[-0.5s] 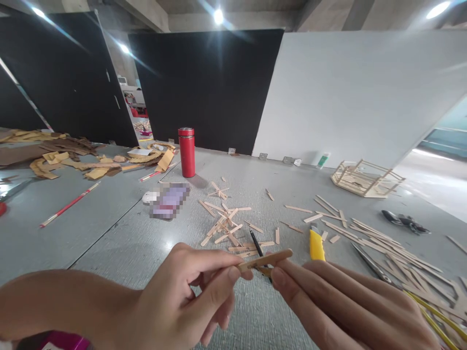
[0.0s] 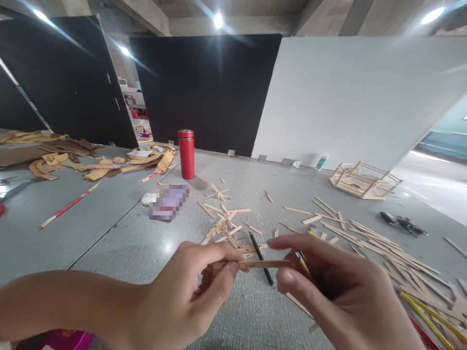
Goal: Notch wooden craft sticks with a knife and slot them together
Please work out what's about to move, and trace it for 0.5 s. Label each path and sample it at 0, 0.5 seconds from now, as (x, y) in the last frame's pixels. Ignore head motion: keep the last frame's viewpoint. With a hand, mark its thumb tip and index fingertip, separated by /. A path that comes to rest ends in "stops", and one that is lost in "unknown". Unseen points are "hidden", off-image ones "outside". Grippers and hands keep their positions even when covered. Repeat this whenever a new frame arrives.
notched wooden craft stick: (259, 263) (243, 275)
left hand: (241, 269)/(246, 287) (239, 279)/(237, 302)

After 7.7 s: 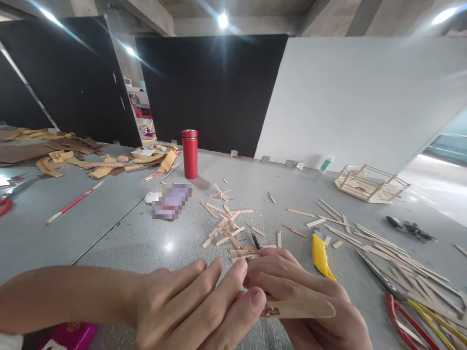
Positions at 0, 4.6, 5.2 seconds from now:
notched wooden craft stick: (281, 309) (265, 285) (253, 313)
left hand: (228, 308)/(262, 297) (257, 291)/(268, 295) (239, 297)/(238, 298)

